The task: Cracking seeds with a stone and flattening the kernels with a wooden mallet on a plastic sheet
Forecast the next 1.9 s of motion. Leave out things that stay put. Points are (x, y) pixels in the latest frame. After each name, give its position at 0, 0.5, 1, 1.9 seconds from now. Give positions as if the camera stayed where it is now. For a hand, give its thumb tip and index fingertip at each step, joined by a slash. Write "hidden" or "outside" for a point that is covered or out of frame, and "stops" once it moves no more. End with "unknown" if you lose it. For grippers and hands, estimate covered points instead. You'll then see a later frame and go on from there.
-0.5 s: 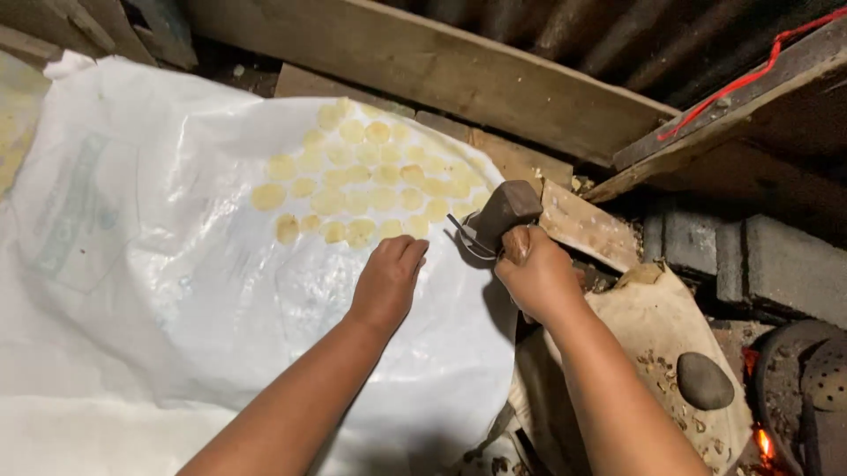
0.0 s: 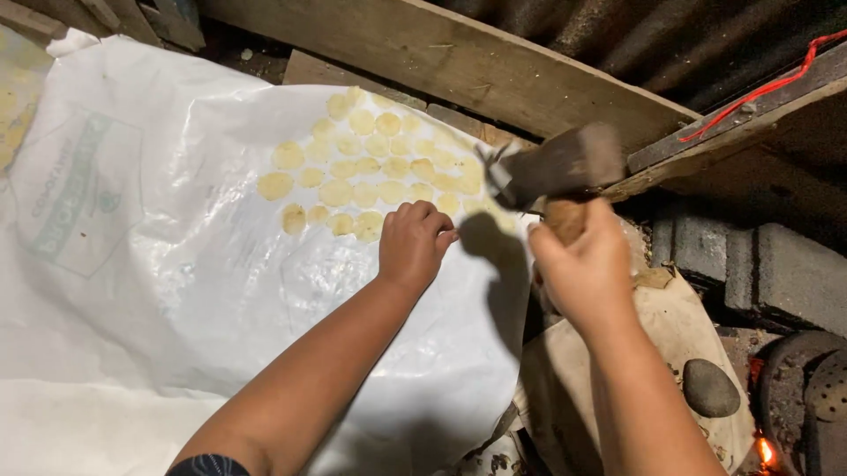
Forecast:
dark block-headed mallet with wooden handle: (562, 169) (476, 220) (544, 200) (448, 247)
left hand: (455, 239)/(445, 232) (400, 268)/(403, 259) (437, 241)/(436, 232) (395, 274)/(389, 253)
right hand: (537, 234)/(552, 217) (479, 269)/(493, 255) (507, 251)/(519, 247) (448, 297)/(473, 277)

